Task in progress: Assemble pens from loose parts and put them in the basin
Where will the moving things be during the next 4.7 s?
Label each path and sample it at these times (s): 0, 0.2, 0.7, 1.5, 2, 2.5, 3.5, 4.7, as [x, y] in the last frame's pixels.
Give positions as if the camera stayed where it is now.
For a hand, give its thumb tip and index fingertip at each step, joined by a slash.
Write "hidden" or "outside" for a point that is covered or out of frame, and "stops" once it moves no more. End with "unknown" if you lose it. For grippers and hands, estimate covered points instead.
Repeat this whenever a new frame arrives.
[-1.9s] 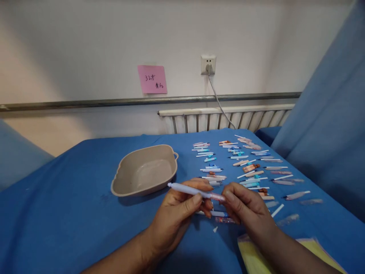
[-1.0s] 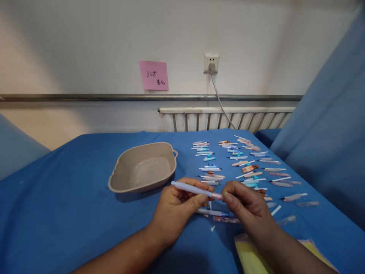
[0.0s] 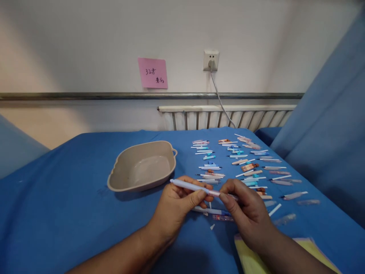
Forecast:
lavender pen section with white cartridge: [189, 186] [189, 188] [190, 189] [186, 188] [204, 190] [215, 194] [217, 201] [213, 195]
pink patterned pen barrel: [220, 195] [217, 194] [218, 195] [222, 193] [230, 185] [232, 176] [236, 181] [230, 181]
left hand: [209, 193]/[206, 190] [208, 195]/[206, 189] [209, 197]/[206, 192] [205, 189]/[200, 189] [199, 187]/[212, 186] [219, 204]/[216, 210] [221, 207]/[221, 210] [215, 195]/[218, 196]
right hand: [222, 195]/[222, 204] [223, 193]/[225, 204] [222, 190]/[227, 202] [220, 192]/[221, 197] [225, 185]/[228, 186] [226, 179]/[221, 185] [227, 190]/[223, 186] [221, 187]/[221, 179]

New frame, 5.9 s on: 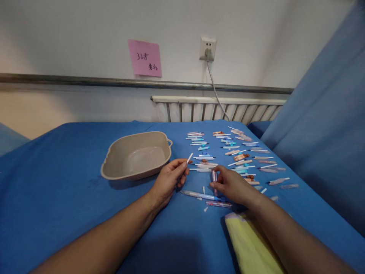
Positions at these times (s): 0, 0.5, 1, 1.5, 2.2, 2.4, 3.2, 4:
lavender pen section with white cartridge: [187, 163] [182, 173] [185, 175] stops
blue pen section with white cartridge: [216, 199] [214, 192] [213, 186] [211, 180] [215, 186] [216, 187] [209, 184] [207, 185]
translucent pen cap: [192, 193] [190, 197] [194, 192] [202, 173] [201, 178] [202, 179] [198, 179] [199, 182]
left hand: [188, 163]/[190, 163] [188, 164]/[190, 163] [187, 166]/[189, 164] [186, 165]/[189, 164] [198, 173]/[200, 169] [199, 175]/[200, 174] [196, 171]/[192, 183] [202, 178]/[197, 182]
right hand: [212, 184]/[211, 172] [203, 202]/[201, 198] [206, 197]/[203, 198] [210, 181]/[209, 184] [208, 182]/[208, 190] [207, 182]/[209, 194] [206, 184]/[209, 192] [204, 186]/[208, 192]

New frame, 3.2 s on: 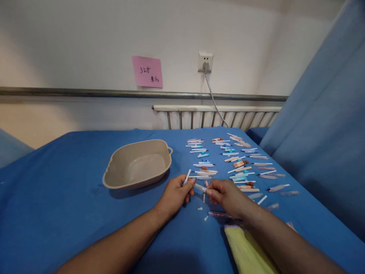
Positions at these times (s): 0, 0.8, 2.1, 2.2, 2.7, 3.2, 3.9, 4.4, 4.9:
lavender pen section with white cartridge: [186, 180] [186, 181] [174, 179] [174, 179] [174, 180] [186, 180] [185, 181] [204, 209] [191, 195]
blue pen section with white cartridge: [209, 192] [207, 193] [209, 180] [209, 180] [211, 175] [213, 184] [207, 186] [207, 191] [209, 191]
translucent pen cap: [199, 187] [200, 190] [191, 175] [191, 175] [191, 174] [201, 183] [202, 185] [199, 188] [197, 191]
left hand: [197, 179]/[193, 191] [202, 186]/[197, 190] [184, 168]/[181, 178] [184, 168]/[181, 178] [184, 169]/[181, 177] [200, 183]/[198, 183] [201, 183]/[199, 184] [203, 209]/[204, 212] [204, 203]/[196, 215]
right hand: [206, 192]/[210, 200] [204, 194]/[209, 200] [218, 168]/[214, 179] [214, 175]/[214, 183] [230, 180]/[228, 181] [211, 189]/[205, 185] [210, 188]/[210, 194] [208, 205]/[212, 216] [205, 205]/[206, 208]

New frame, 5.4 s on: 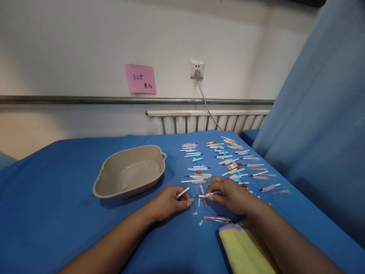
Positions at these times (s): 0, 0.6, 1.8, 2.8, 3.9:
lavender pen section with white cartridge: [180, 195] [184, 195] [185, 194] [182, 187] [196, 193]
blue pen section with white cartridge: [205, 196] [210, 188] hidden [203, 179] [205, 179]
short white plastic insert: [199, 202] [199, 202] [199, 202] [199, 202] [208, 181]
left hand: [193, 205]/[188, 208] [190, 201]/[191, 203] [192, 185]/[194, 179] [188, 181]/[192, 177] [199, 193]/[201, 199]
right hand: [209, 198]/[208, 199] [215, 196]/[215, 194] [206, 200]/[202, 191] [205, 197]/[205, 191] [210, 177]/[211, 177]

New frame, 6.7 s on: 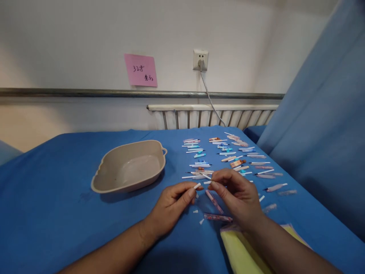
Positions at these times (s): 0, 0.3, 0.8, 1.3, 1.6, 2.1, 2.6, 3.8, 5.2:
short white plastic insert: [208, 183] [208, 188] [209, 189] [207, 190] [201, 197] hidden hidden hidden hidden
left hand: [196, 192]/[202, 193] [197, 198]/[204, 197] [195, 198]/[203, 196] [196, 197]/[204, 197] [196, 195]/[202, 198] [192, 186]/[197, 182] [197, 188]/[201, 186] [202, 191]/[205, 201] [202, 193]/[205, 202]
right hand: [214, 184]/[213, 185] [216, 191]/[214, 191] [216, 192]/[210, 193] [219, 195]/[207, 193] [208, 197]/[206, 200] [212, 210]/[209, 210] [205, 184]/[206, 187] stops

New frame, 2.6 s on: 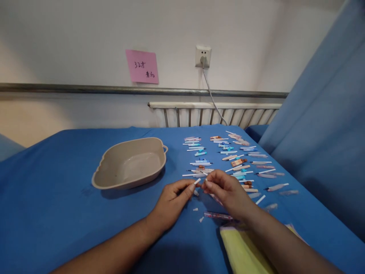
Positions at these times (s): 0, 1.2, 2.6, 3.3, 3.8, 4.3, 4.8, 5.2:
lavender pen section with white cartridge: [196, 183] [201, 189] [200, 190] [192, 180] [193, 181] [197, 195] [199, 195] [200, 196]
small clear conical plug: [201, 219] [201, 219] [201, 219] hidden hidden [209, 184] [207, 192] [206, 191]
left hand: [197, 186]/[201, 185] [202, 190]/[205, 199] [202, 191]/[205, 201] [195, 182]/[198, 188] [195, 182]/[199, 188] [196, 199]/[203, 201] [198, 200]/[203, 205] [200, 200]/[205, 206]
right hand: [205, 183]/[206, 186] [209, 179]/[209, 183] [207, 181]/[209, 186] [203, 223]/[197, 220] [209, 219]/[200, 222] [213, 184]/[213, 182] [207, 192]/[209, 193] [208, 193]/[209, 194]

